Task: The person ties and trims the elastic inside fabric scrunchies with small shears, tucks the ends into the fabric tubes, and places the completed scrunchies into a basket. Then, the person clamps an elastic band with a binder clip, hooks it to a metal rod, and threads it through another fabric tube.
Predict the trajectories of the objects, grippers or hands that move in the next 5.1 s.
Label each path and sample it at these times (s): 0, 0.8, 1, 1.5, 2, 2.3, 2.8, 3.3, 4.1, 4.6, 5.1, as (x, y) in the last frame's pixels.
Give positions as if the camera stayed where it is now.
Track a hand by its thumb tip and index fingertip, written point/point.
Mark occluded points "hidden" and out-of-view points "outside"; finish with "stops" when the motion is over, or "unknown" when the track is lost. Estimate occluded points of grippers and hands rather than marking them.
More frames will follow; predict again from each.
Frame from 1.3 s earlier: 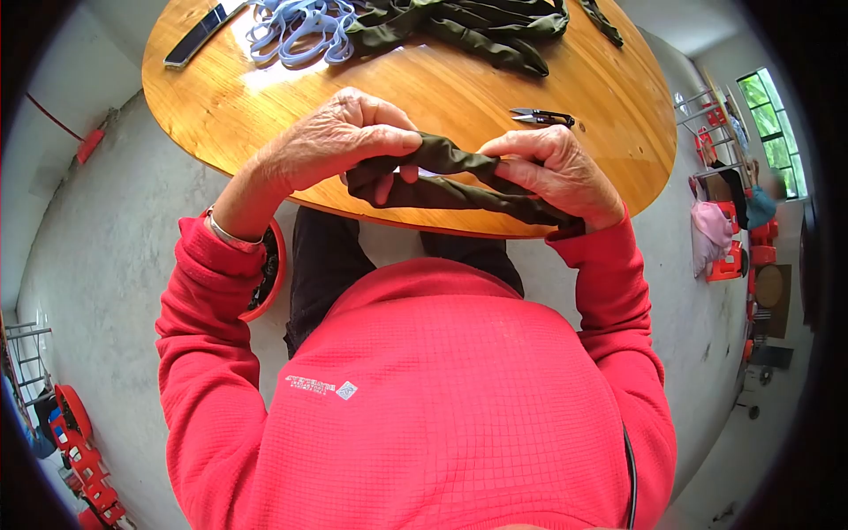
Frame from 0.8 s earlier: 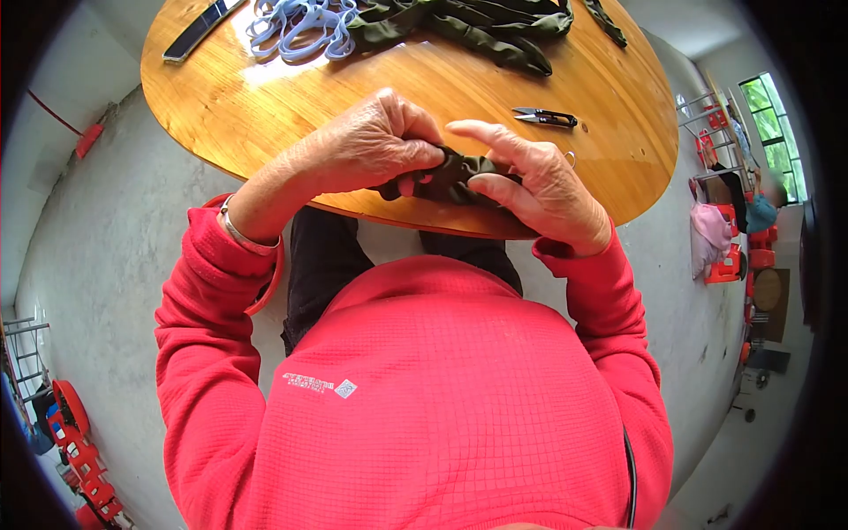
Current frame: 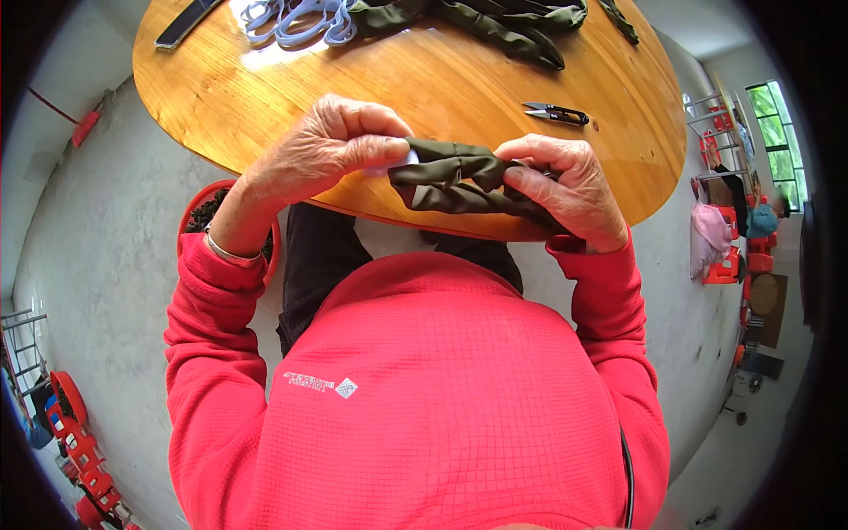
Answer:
dark green fabric tube: (461, 178) (462, 190) (457, 187) (460, 185) (465, 177) (461, 174) (468, 165) (433, 155) (503, 263) (429, 210) (450, 199)
thin metal rod: hidden hidden hidden hidden hidden hidden (413, 136) (358, 105) (372, 70) (273, 37) (351, 19)
pale blue elastic band: (401, 159) (481, 157) (483, 157) (484, 155) (488, 152) (487, 150) (483, 142) hidden hidden (445, 122) (442, 116)
left hand: (404, 151)/(413, 154) (406, 152)/(411, 163) (404, 147)/(409, 158) (408, 140)/(411, 153) (416, 129)/(420, 147) (414, 130)/(421, 142) (420, 164)/(420, 143) (377, 107)/(406, 101) (329, 25)/(360, 22) outside outside
right hand: (508, 173)/(495, 163) (520, 193)/(495, 168) (520, 199)/(494, 174) (522, 196)/(496, 171) (524, 191)/(502, 167) (524, 196)/(499, 171) (507, 181)/(493, 155) (465, 177)/(465, 140) (531, 271)/(469, 227) (470, 284)/(452, 276) (452, 181)/(426, 177)

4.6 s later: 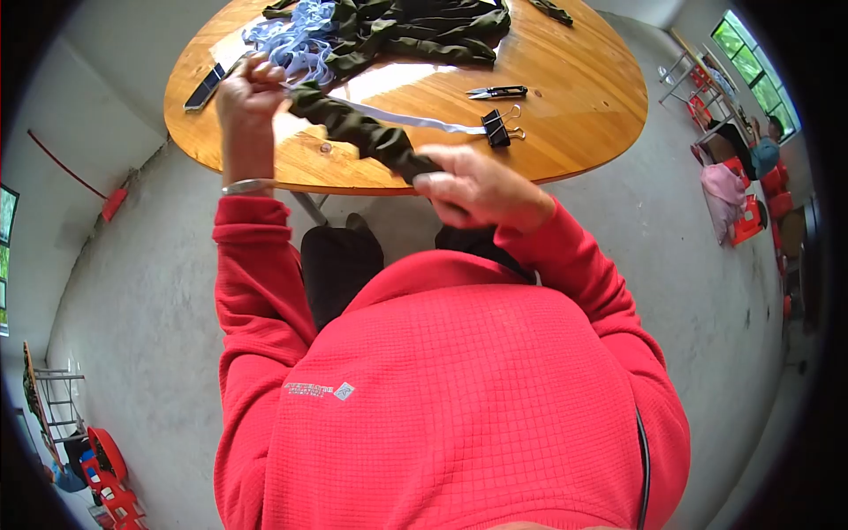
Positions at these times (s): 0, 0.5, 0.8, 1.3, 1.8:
dark green fabric tube: (376, 139) (394, 136) (391, 132) (374, 141) (423, 137)
thin metal rod: (276, 83) (321, 60) (317, 68) (259, 73) (352, 62)
left hand: (248, 60)/(258, 59) (297, 27)/(308, 28) (302, 46)/(310, 45) (248, 61)/(258, 57) (350, 49)/(368, 53)
right hand: (420, 185)/(411, 191) (387, 120)/(377, 131) (400, 128)/(399, 147) (426, 194)/(427, 188) (396, 107)/(382, 113)

